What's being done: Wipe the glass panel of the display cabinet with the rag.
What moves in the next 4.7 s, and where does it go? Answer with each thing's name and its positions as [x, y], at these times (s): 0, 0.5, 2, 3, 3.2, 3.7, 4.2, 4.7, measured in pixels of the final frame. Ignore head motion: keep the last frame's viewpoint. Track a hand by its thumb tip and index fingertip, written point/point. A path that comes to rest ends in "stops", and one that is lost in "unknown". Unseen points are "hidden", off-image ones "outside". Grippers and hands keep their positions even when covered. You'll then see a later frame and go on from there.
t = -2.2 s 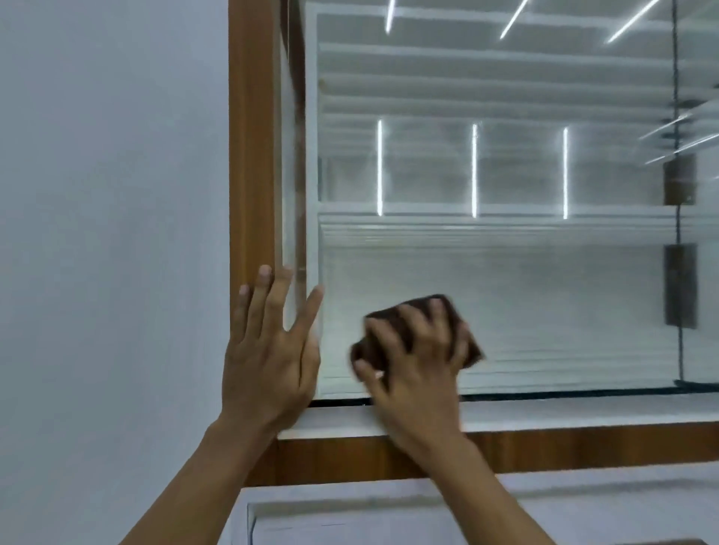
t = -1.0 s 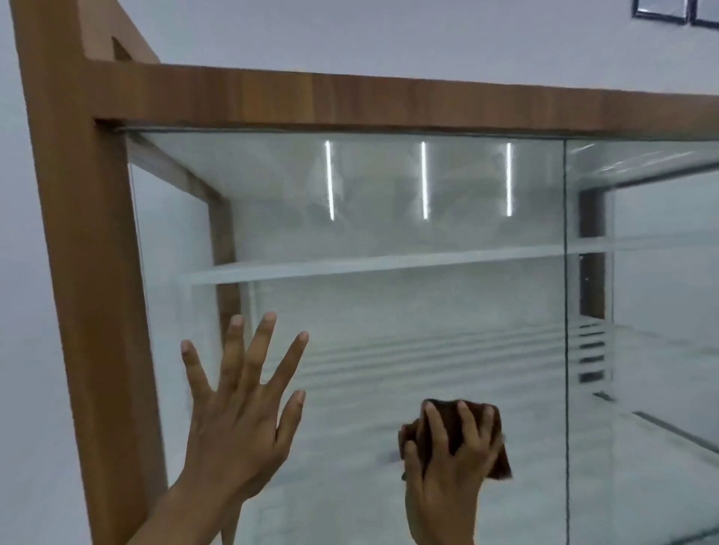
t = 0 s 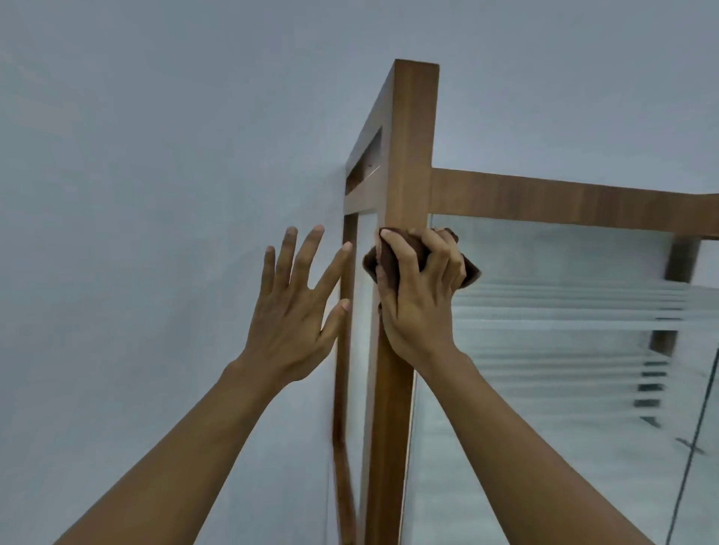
dark brown rag: [421, 258] [393, 250] [367, 269] [348, 526] outside [356, 428] [369, 236] [357, 238]
left hand: [344, 298]/[344, 243] [349, 279]/[350, 234] [352, 261]/[365, 238] [338, 474]/[351, 451] [338, 478]/[352, 456] [346, 400]/[356, 377] [347, 243]/[363, 225] [337, 249]/[346, 231]
right hand: [382, 261]/[390, 231] [363, 261]/[360, 229] [357, 278]/[365, 253] [350, 500]/[358, 488] [355, 533]/[362, 517] [351, 426]/[354, 399] [373, 237]/[373, 220] [349, 248]/[351, 228]

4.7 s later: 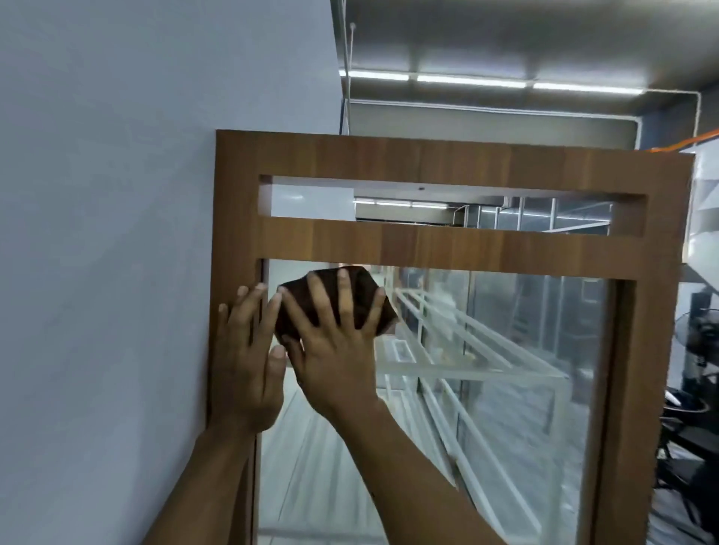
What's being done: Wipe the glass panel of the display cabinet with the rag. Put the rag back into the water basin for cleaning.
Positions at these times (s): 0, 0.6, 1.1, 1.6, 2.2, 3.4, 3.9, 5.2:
dark brown rag: [335, 303] [431, 354] [374, 404] outside outside outside outside outside
left hand: [274, 336]/[276, 292] [258, 363]/[257, 314] [254, 503]/[255, 443] outside outside outside outside outside
right hand: [287, 326]/[290, 284] [374, 351]/[399, 315] [323, 417]/[339, 377] outside outside outside outside outside

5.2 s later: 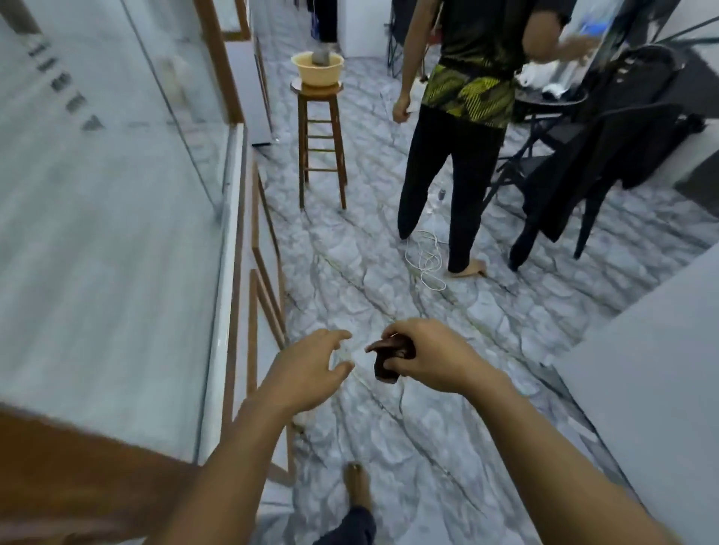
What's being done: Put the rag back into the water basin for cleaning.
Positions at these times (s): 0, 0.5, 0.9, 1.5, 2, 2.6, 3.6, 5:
dark brown rag: [392, 356] [397, 196] [380, 129] [335, 79] [322, 60] [318, 56] [319, 56] [320, 68]
left hand: [354, 357]/[352, 326] [373, 188]/[368, 172] [363, 126]/[356, 119] [334, 81]/[333, 79] [317, 61]/[317, 60] [316, 53]/[314, 56] [312, 56]/[314, 54] [309, 65]/[309, 63]
right hand: [386, 362]/[384, 343] [394, 196]/[392, 189] [379, 129]/[375, 125] [333, 78]/[331, 74] [323, 56]/[319, 56] [320, 51]/[316, 51] [327, 49]/[323, 52] [333, 64]/[331, 65]

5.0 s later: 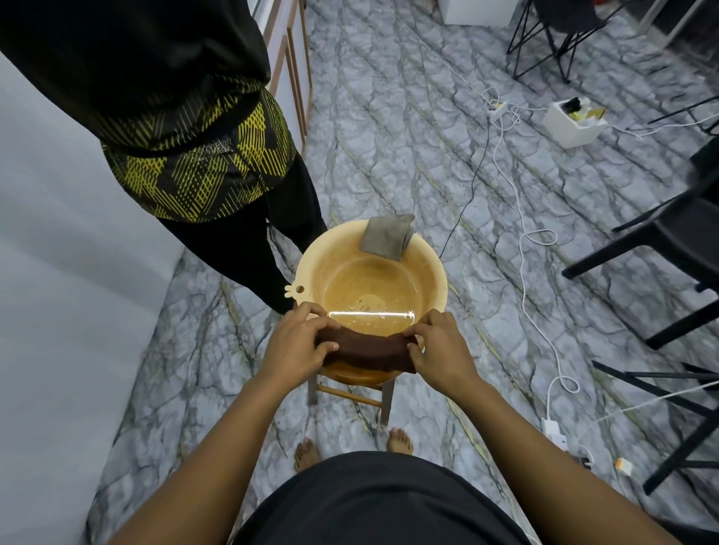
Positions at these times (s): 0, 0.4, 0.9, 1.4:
right hand: [411, 338]/[403, 326] [391, 350]/[387, 332] [392, 351]/[387, 336] [384, 359]/[375, 349]

